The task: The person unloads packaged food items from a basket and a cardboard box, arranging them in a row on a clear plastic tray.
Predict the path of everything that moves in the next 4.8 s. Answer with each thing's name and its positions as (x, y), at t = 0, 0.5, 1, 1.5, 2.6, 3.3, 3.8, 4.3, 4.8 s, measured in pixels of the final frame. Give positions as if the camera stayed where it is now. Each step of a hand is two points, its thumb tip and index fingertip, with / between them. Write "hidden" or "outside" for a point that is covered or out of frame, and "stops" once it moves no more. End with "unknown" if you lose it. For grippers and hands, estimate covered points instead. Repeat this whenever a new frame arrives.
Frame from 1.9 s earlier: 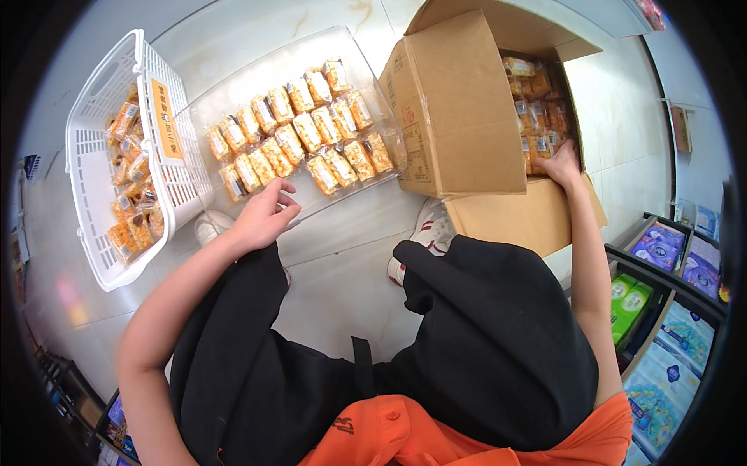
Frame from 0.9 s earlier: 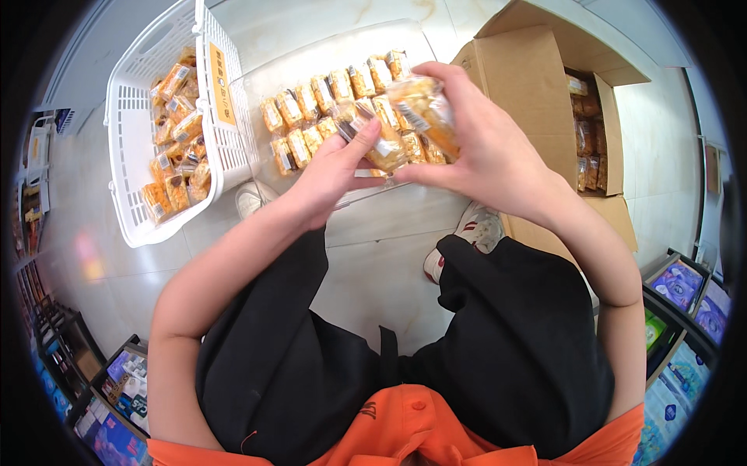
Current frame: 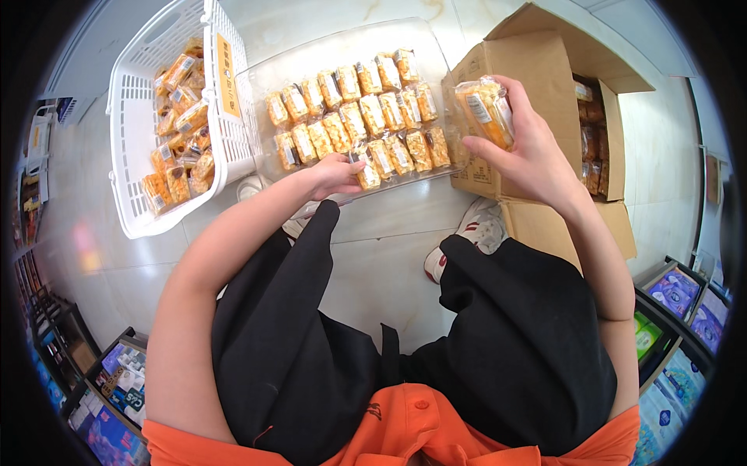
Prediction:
wrapped orange snack pack: (486, 112) (476, 118) (470, 123) (450, 135) (342, 173) (348, 174) (343, 175) stops
left hand: (366, 161)/(364, 168) (363, 160)/(359, 163) (359, 155)/(353, 168) (400, 177)/(384, 156) (343, 164)/(346, 167) (351, 164)/(339, 180) (345, 156)/(335, 177) (340, 159)/(328, 184) (333, 159)/(331, 189)
right hand: (474, 138)/(489, 85) (468, 141)/(479, 91) (465, 143)/(473, 96) (449, 167)/(456, 122) (488, 143)/(485, 94) (581, 155)/(593, 140) (619, 156)/(640, 147) (579, 105)/(589, 82) (584, 106)/(589, 111)

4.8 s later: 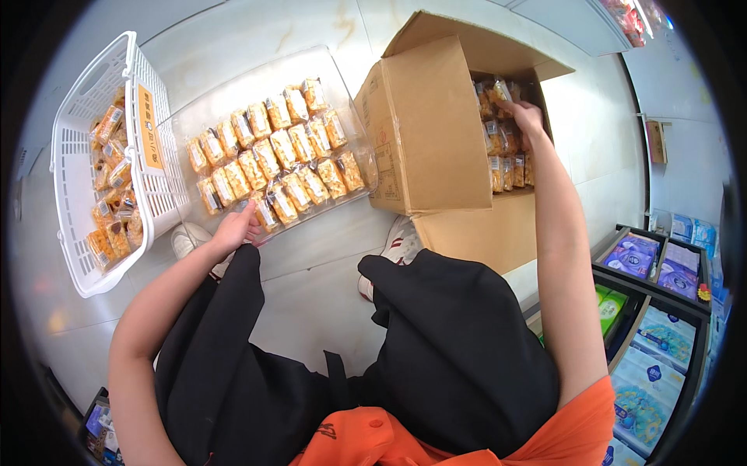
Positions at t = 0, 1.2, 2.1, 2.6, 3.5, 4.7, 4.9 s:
wrapped orange snack pack: (500, 96) (515, 101) (276, 186) (237, 205) (250, 209) (237, 222) (237, 222)
wrapped orange snack pack: hidden hidden (329, 200) (340, 181) (335, 177) (267, 221) (236, 226)
left hand: (254, 197)/(258, 226) (272, 213)/(270, 221) (275, 179)/(296, 169) (247, 213)/(225, 209) (257, 206)/(241, 210) (267, 214)/(267, 215) (233, 215)/(240, 224)
right hand: (500, 102)/(507, 105) (515, 100)/(515, 108) (344, 207)/(331, 204) (355, 191)/(352, 187) (349, 187)/(348, 183) (311, 266)/(308, 233) (316, 252)/(312, 227)

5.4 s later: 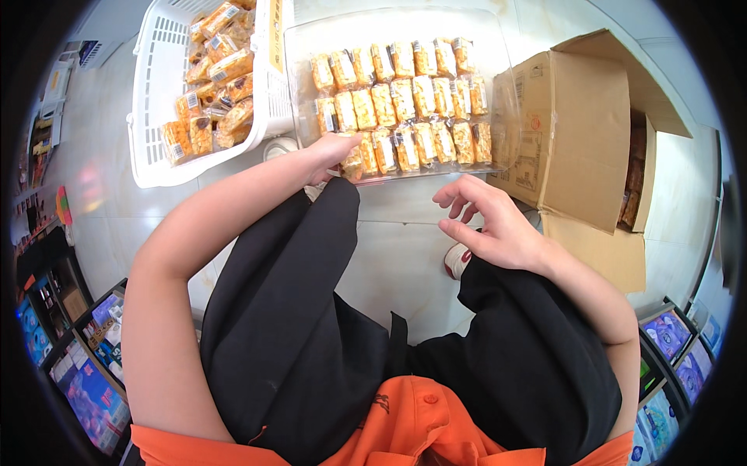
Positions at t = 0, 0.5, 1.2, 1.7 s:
wrapped orange snack pack: (351, 161) (348, 162) (341, 153) (344, 145)
left hand: (347, 145)/(351, 150) (350, 152)/(356, 157) (333, 153)/(339, 134) (357, 156)/(340, 148)
right hand: (448, 224)/(445, 204) (448, 230)/(444, 211) (448, 236)/(440, 216) (530, 177)/(525, 152)

